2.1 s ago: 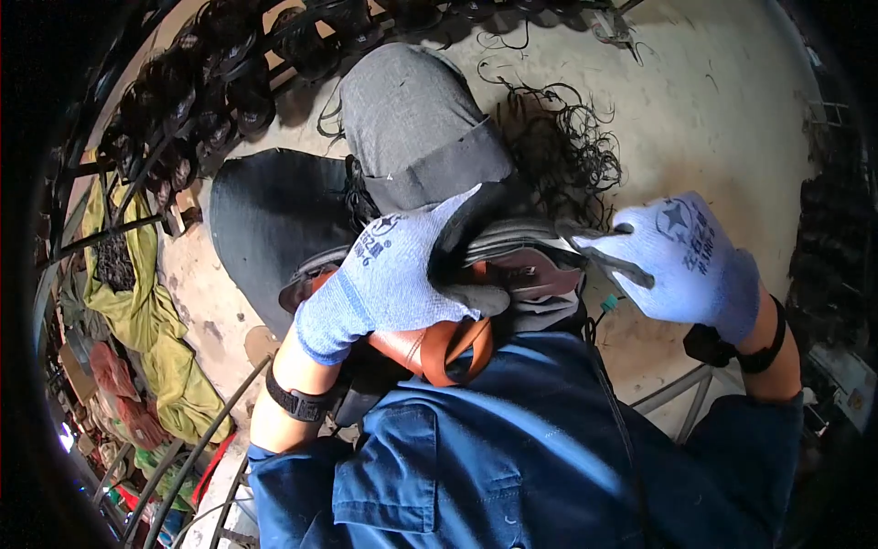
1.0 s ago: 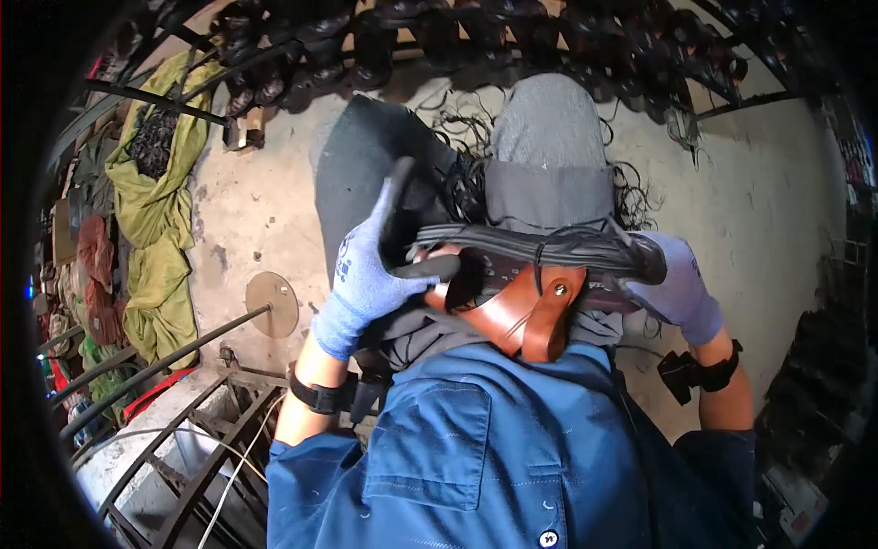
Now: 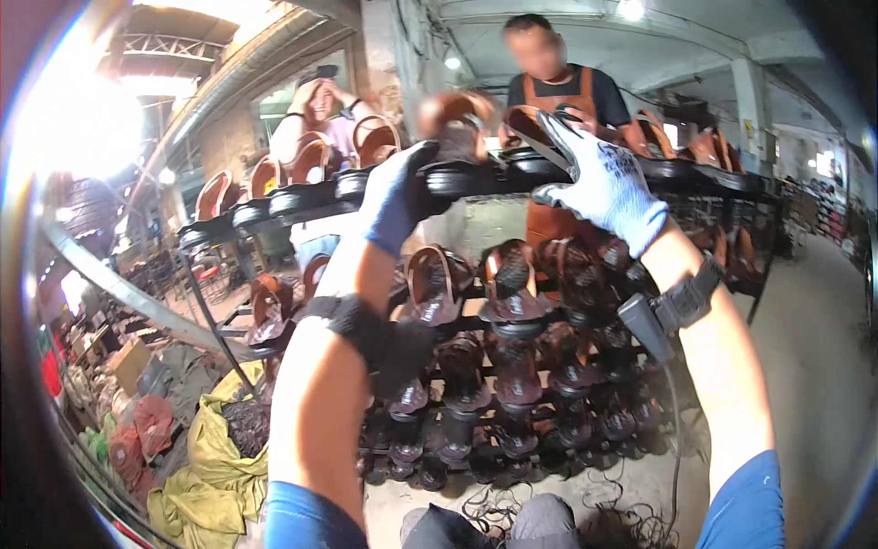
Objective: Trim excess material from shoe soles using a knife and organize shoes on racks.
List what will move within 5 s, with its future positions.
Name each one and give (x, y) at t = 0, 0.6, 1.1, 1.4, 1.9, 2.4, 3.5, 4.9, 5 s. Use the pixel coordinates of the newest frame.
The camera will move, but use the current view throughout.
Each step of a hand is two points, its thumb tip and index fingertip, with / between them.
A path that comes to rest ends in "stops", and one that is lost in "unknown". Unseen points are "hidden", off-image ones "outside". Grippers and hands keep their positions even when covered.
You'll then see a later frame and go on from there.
brown leather sandal with black sole: (456, 148) (474, 149) (474, 149) hidden hidden hidden hidden hidden hidden
brown leather sandal with black sole: (535, 148) (632, 307) outside outside outside outside outside outside outside
trimming knife: (546, 144) hidden hidden hidden outside (485, 545) (530, 547) outside outside
left hand: (448, 174)/(444, 148) (509, 272)/(545, 275) (459, 521)/(464, 501) (420, 523)/(424, 508) (421, 548)/(421, 528) (430, 543)/(427, 522) outside/(503, 523) outside/(598, 542) outside/(599, 545)
right hand: (548, 189)/(549, 122) (685, 416)/(688, 385) outside (565, 546)/(557, 532) outside outside/(490, 545) outside outside outside

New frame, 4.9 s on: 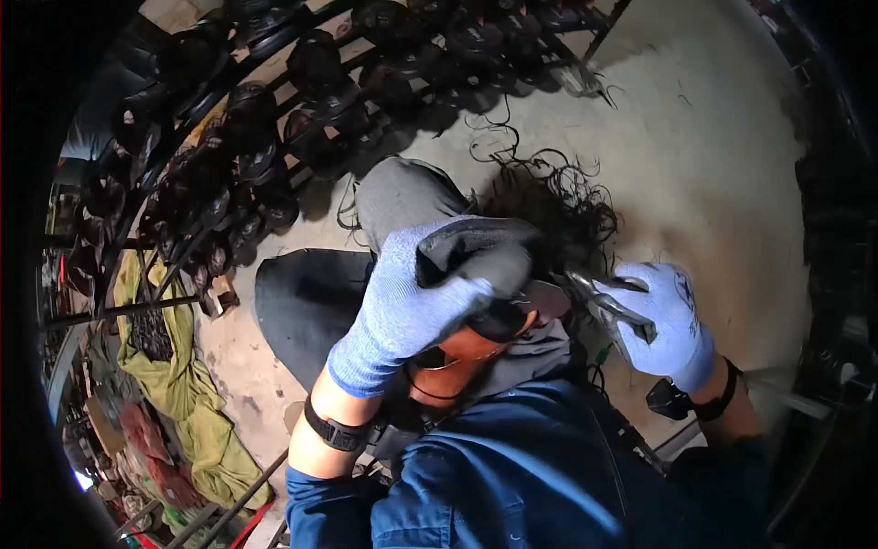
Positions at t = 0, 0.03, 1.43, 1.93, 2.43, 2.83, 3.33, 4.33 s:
brown leather sandal with black sole: (483, 323) (489, 321) (521, 333) (502, 348) (465, 361) (449, 372) (442, 362) (425, 358)
trimming knife: (579, 283) (579, 281) (548, 312) (559, 328) (555, 331) (450, 341) (466, 337) (404, 335)
left hand: (497, 299)/(515, 224) (504, 299)/(521, 230) (570, 343)/(478, 211) (549, 369)/(510, 235) (449, 350)/(452, 264) (436, 376)/(400, 288) (363, 377)/(350, 326) (366, 359)/(352, 314)
right hand: (614, 315)/(584, 281) (614, 315)/(584, 279) (619, 338)/(582, 314) (626, 355)/(589, 331) (604, 352)/(572, 337) (510, 341)/(499, 337) (502, 331)/(507, 330) (451, 339)/(430, 330)

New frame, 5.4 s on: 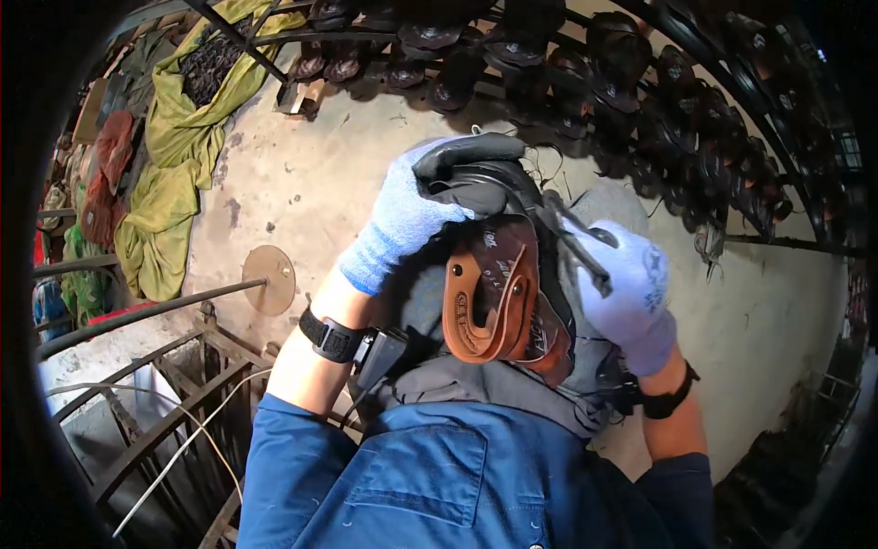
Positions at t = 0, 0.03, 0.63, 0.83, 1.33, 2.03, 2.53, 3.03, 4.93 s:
brown leather sandal with black sole: hidden hidden (502, 272) (506, 275) (610, 358) (591, 366) (585, 372) (569, 379) hidden
trimming knife: (553, 217) (556, 216) (514, 159) (503, 153) (657, 383) (643, 379) (649, 382) (622, 384) (400, 124)
right hand: (581, 266)/(567, 234) (586, 265)/(571, 234) (575, 186)/(528, 158) (564, 158)/(518, 143) (650, 412)/(660, 383) (638, 406)/(650, 380) (658, 409)/(655, 382) (640, 415)/(629, 393) unknown

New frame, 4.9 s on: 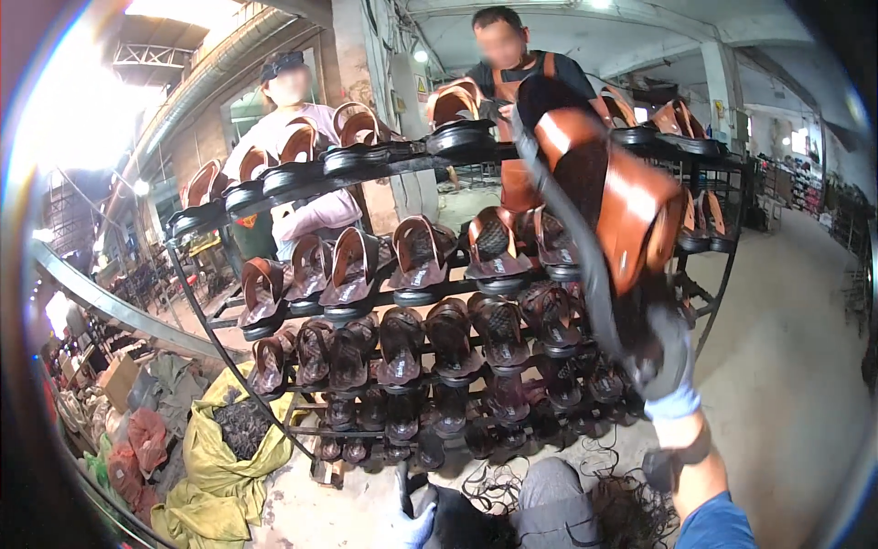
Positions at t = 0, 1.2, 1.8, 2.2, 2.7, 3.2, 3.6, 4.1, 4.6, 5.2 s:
brown leather sandal with black sole: (604, 220) (507, 122) (507, 122) (507, 122) (507, 122) hidden hidden hidden hidden hidden
trimming knife: (402, 486) hidden hidden hidden hidden hidden (716, 459) hidden hidden hidden
thin black rubber strip: hidden hidden (749, 303) (743, 266) (733, 227) hidden hidden hidden hidden hidden
left hand: (425, 500)/(391, 470) (442, 522)/(429, 500) (450, 519)/(439, 499) (485, 495)/(477, 472) (541, 485)/(544, 457) (639, 396)/(645, 377) (682, 462)/(689, 467) (778, 470)/(773, 478) unknown
right hand: (644, 343)/(650, 308) (717, 173)/(713, 179) (757, 215)/(751, 218) (721, 157)/(726, 172) (761, 231)/(761, 238) (752, 304)/(747, 296) (704, 451)/(708, 440) unknown

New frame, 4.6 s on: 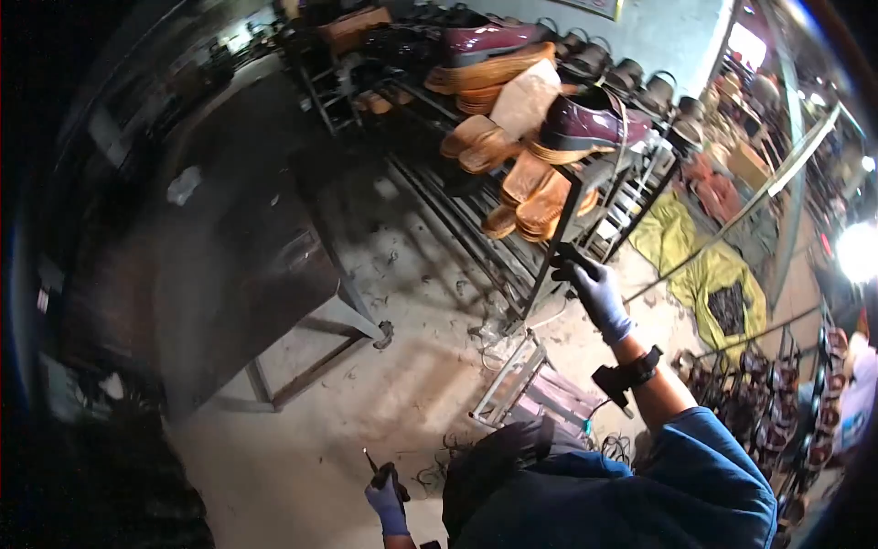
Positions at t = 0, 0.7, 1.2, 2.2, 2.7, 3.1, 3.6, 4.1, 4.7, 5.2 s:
trimming knife: (372, 464) (340, 435) (403, 305) (650, 526) outside (660, 548) (576, 524) (504, 492) (486, 485) (497, 427)
white paper sheet: (527, 97) (525, 93) (419, 332) outside outside outside outside (495, 532) (478, 528) (502, 541)
left hand: (392, 473)/(394, 470) (352, 444)/(355, 444) (390, 325)/(425, 338) (630, 547)/(631, 543) outside outside (617, 532)/(616, 530) (491, 508)/(487, 505) (475, 505)/(471, 499) (495, 516)/(492, 516)
right hand: (570, 266)/(561, 253) (514, 128)/(520, 112) (440, 404)/(423, 377) outside outside outside outside outside outside outside

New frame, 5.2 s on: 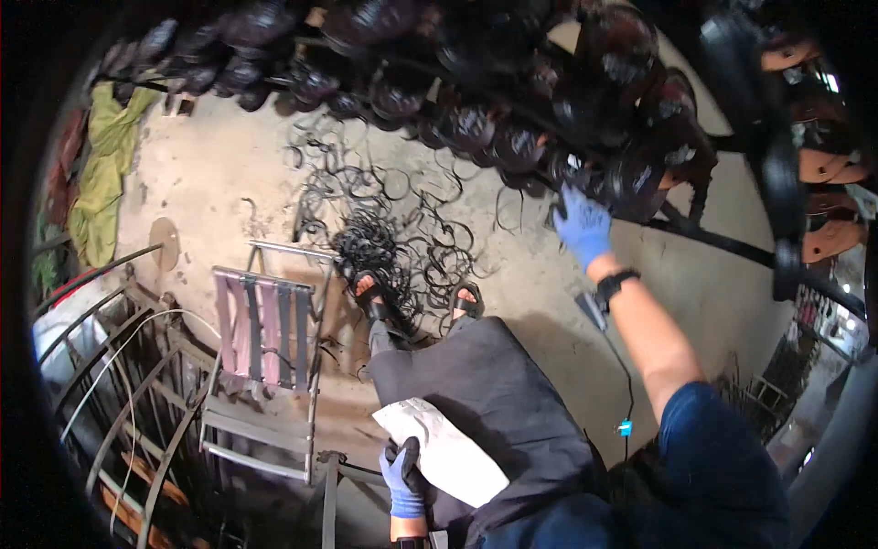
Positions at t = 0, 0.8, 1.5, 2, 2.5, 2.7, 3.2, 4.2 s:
trimming knife: outside hidden hidden hidden (431, 227) (451, 171) (470, 60) (485, 108)
right hand: (552, 216)/(560, 195) (476, 380)/(462, 368) (435, 406)/(440, 402) (501, 324)/(496, 323) (816, 446)/(834, 397) (802, 394)/(812, 347) (794, 220)/(786, 180) (727, 0)/outside

